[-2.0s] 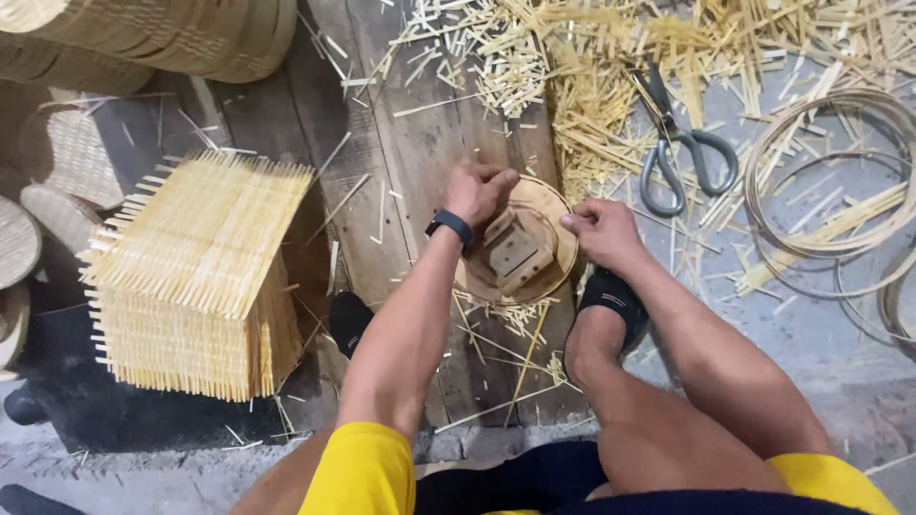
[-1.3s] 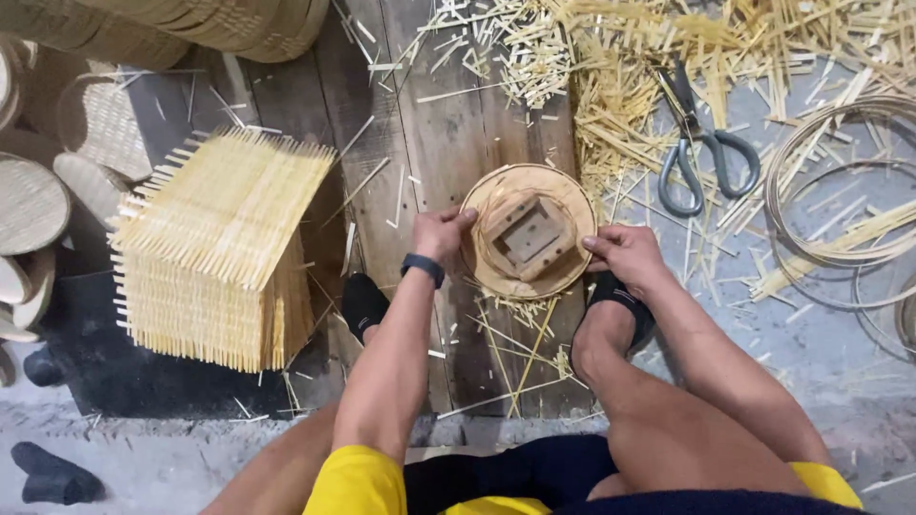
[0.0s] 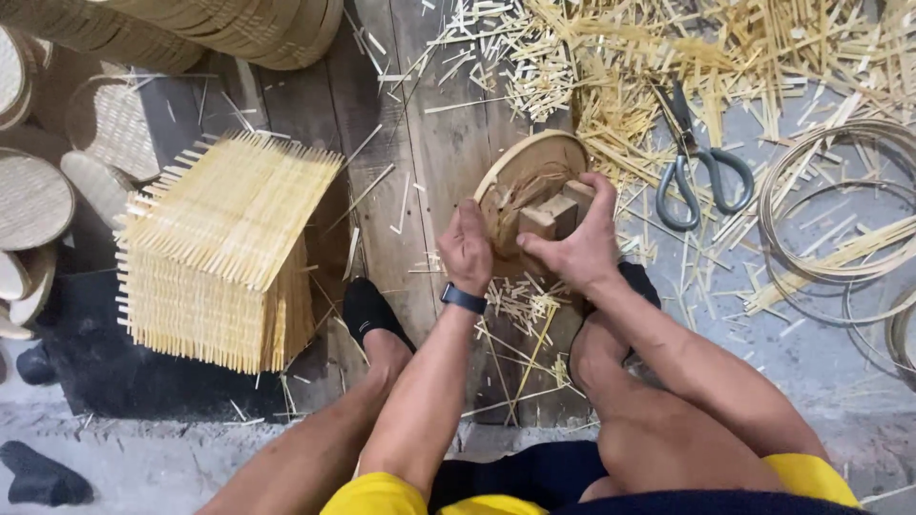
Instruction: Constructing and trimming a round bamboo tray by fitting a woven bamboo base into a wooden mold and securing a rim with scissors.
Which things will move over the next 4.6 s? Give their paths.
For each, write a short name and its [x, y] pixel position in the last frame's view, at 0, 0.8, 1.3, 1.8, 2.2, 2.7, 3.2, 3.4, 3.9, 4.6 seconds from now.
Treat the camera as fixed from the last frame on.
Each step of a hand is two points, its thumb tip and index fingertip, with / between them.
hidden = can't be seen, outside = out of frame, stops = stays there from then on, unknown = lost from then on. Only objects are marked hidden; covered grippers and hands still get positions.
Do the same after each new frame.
round wooden mold: [541, 205] [686, 197] [696, 202] [695, 182] [688, 166] [530, 182] [519, 183] [519, 183] hidden hidden
round woven bamboo tray: [527, 186] [490, 199] outside outside outside hidden hidden hidden hidden hidden
woven bamboo mat: [233, 209] [233, 209] [233, 209] [233, 209] [233, 209] [233, 209] [215, 180] [261, 143] [521, 179] [534, 186]
woven bamboo mat: hidden hidden hidden hidden hidden hidden [291, 183] [317, 215] [355, 211] [355, 211]
thin bamboo hoop: [844, 203] [844, 203] [844, 203] [844, 203] [844, 203] [844, 203] [844, 203] [844, 203] [844, 203] [914, 224]
left hand: [464, 203]/[486, 220] [550, 238]/[547, 207] outside outside outside [453, 184]/[447, 171] [268, 178]/[271, 170] [326, 168]/[327, 175] [455, 193]/[416, 176] [459, 189]/[420, 169]
right hand: [523, 239]/[589, 174] [644, 207]/[727, 150] [658, 221]/[738, 165] [659, 205]/[737, 151] [663, 187]/[751, 125] [585, 202]/[585, 199] [617, 204]/[606, 208] [631, 185]/[615, 189] [585, 192]/[592, 175] [828, 275]/[841, 275]

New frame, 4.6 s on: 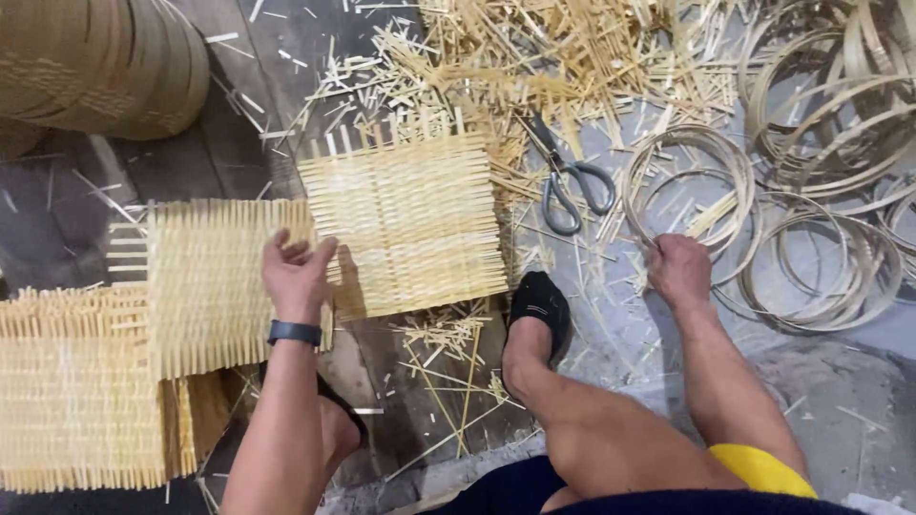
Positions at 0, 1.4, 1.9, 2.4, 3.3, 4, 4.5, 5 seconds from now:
woven bamboo mat: [405, 222] [405, 222] [405, 222] [405, 222] [405, 222] [405, 222] [405, 222] [418, 199]
thin bamboo hoop: [690, 200] [362, 417] [373, 411] [377, 307] [389, 239] [394, 234] [395, 238] [399, 224]
left hand: [331, 242]/[286, 230] [266, 205]/[349, 188] [283, 190]/[340, 261] [298, 210]/[313, 240] [335, 247]/[323, 243] [345, 248]/[341, 246] [347, 254]/[343, 251] [371, 162]/[375, 156]
right hand: [652, 249]/[661, 247] [390, 278]/[394, 265] [337, 279]/[345, 261] [475, 162]/[482, 197] [463, 196]/[468, 186] [462, 192]/[468, 182] [473, 194]/[477, 186] [400, 297]/[381, 249]

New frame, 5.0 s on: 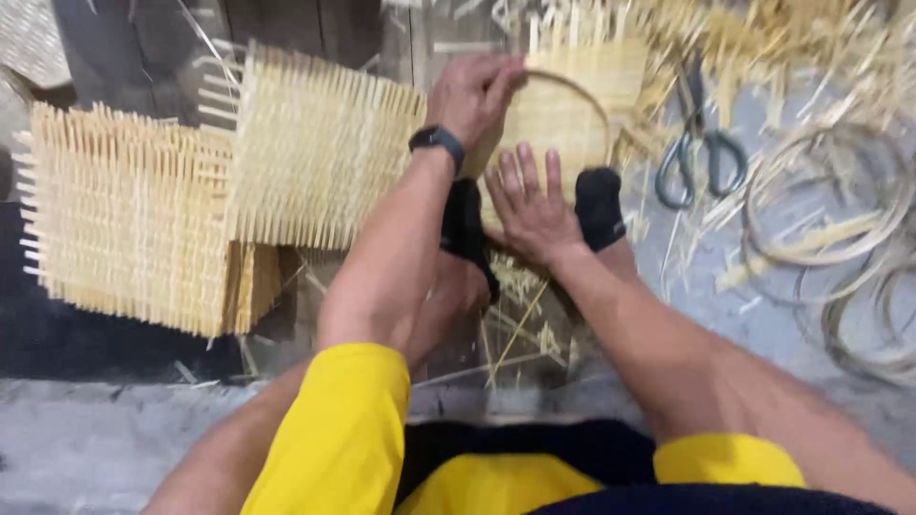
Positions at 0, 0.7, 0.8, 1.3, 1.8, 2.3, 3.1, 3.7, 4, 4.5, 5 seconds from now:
large metal scissors: [696, 136] [696, 136] [696, 136] [696, 136] [694, 149] [680, 176] [651, 159] [633, 146] [651, 143] [651, 187] [640, 166]
round wooden mold: hidden hidden hidden [538, 132] [534, 145] [536, 167] [537, 177] [541, 183] [544, 176] [545, 193] [547, 194]
woven bamboo mat: [551, 126] [522, 164] [521, 164] [535, 145] [540, 145] [540, 166] [543, 176] [544, 182] [547, 175] [551, 193] [553, 194]
thin bamboo hoop: [541, 143] [520, 170] [518, 168] [526, 157] [534, 145] [536, 167] [537, 177] [541, 183] [544, 176] [545, 193] [547, 194]
left hand: [515, 68]/[517, 63] [507, 77]/[500, 105] [502, 79]/[489, 98] [516, 185]/[557, 150] [586, 153]/[514, 103] [554, 191]/[562, 149] [534, 221]/[555, 133] [549, 216]/[542, 127] [535, 221]/[566, 145] [587, 209]/[554, 151] [570, 230]/[574, 172]
right hand: [485, 226]/[489, 168] [534, 87]/[545, 118] [548, 77]/[551, 96] [715, 191]/[716, 181] [652, 193]/[672, 177] [636, 214]/[678, 185] [645, 181]/[661, 167] [625, 177]/[650, 146] [630, 173]/[664, 152] [621, 213]/[667, 197] [644, 193]/[651, 178]

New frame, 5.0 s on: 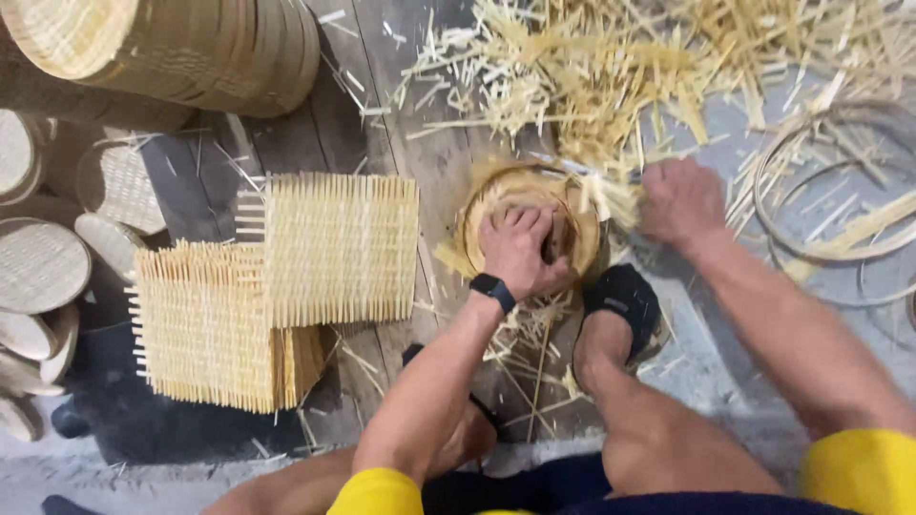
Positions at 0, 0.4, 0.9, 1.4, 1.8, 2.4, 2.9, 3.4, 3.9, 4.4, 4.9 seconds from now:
large metal scissors: [615, 183] [623, 183] [631, 184] [621, 191] [628, 201] [595, 191] [600, 191] [644, 144] [704, 132] stops
round wooden mold: [530, 229] [531, 227] [524, 230] [520, 232] [527, 236] [520, 248] [510, 246] [508, 249] [519, 264] [521, 255] [526, 255]
woven bamboo mat: [530, 229] [532, 226] [524, 230] [520, 232] [527, 236] [520, 248] [510, 246] [508, 249] [519, 264] [521, 256] [526, 256]
thin bamboo hoop: [530, 229] [531, 227] [524, 230] [520, 232] [527, 236] [520, 248] [510, 246] [508, 249] [519, 264] [521, 255] [526, 255]
left hand: [561, 259]/[552, 202] [548, 279]/[557, 227] [544, 268]/[558, 236] [547, 262]/[524, 190] [538, 288]/[549, 214] [506, 292]/[554, 254] [518, 289]/[541, 274] [535, 285]/[556, 251] [521, 200]/[516, 199] [452, 217]/[445, 223] [465, 259]/[466, 258]
right hand: [651, 202]/[656, 185] [661, 183]/[668, 183] [662, 197]/[665, 180] [649, 213]/[663, 183] [641, 210]/[659, 184] [634, 210]/[638, 183] [618, 209]/[650, 165] [635, 172]/[657, 142] [570, 244]/[574, 242] [579, 264]/[586, 257] [595, 246]/[589, 247]

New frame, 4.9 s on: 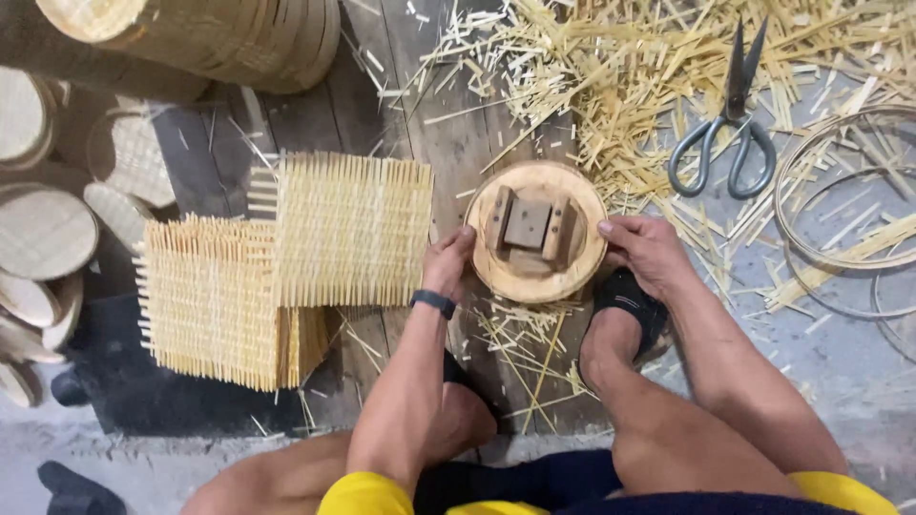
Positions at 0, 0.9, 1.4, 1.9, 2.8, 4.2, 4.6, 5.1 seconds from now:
round wooden mold: [534, 232] [509, 227] [507, 225] [515, 230] [673, 172] [548, 161] [507, 186] [520, 209]
woven bamboo mat: [534, 232] [505, 227] [496, 223] [505, 227] [502, 181] outside stops
woven bamboo mat: [353, 229] [353, 229] [353, 229] [353, 229] [353, 229] [353, 229] [359, 216] [359, 128]
thin bamboo hoop: [534, 232] [505, 227] [496, 223] [505, 227] [502, 181] outside stops
left hand: [472, 235]/[472, 234] [471, 248]/[468, 227] [452, 232]/[459, 238] [446, 203]/[460, 232] [516, 265]/[531, 231] [482, 154]/[483, 145] [370, 263]/[350, 294] [320, 225]/[317, 214]
right hand: [604, 223]/[598, 224] [522, 270]/[503, 178] [488, 254]/[524, 176] [501, 270]/[523, 190] [643, 193]/[711, 131] [637, 151]/[609, 131] [575, 194]/[572, 192] [611, 145]/[603, 129]

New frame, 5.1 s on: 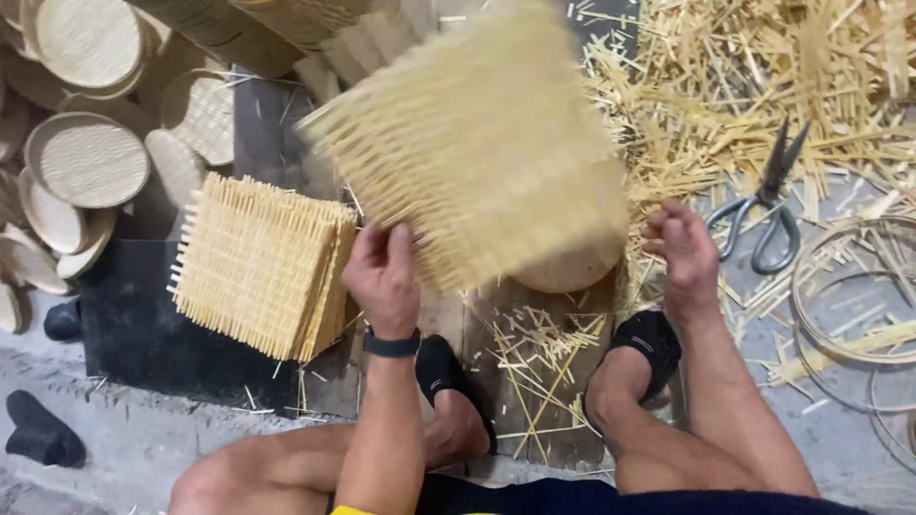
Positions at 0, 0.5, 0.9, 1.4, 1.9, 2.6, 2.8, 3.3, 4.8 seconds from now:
woven bamboo mat: [465, 150] [563, 218] [565, 221] [568, 215] [591, 229] stops
thin bamboo hoop: [882, 279] [882, 279] [882, 279] [882, 279] [882, 279] [882, 279] outside outside [659, 412]
left hand: [394, 228]/[392, 217] [492, 234]/[488, 218] [507, 225]/[497, 182] [541, 275]/[571, 239] [545, 283]/[574, 235] [565, 282]/[575, 221] [563, 282]/[568, 221] [626, 188]/[652, 178] [555, 153]/[549, 205]
right hand: [669, 219]/[658, 205] [617, 248]/[619, 244] [619, 248]/[625, 247] [622, 248]/[638, 255] [706, 247]/[717, 247] [852, 353]/[873, 345] [894, 364]/[904, 361] outside/[894, 393] outside/[859, 229]

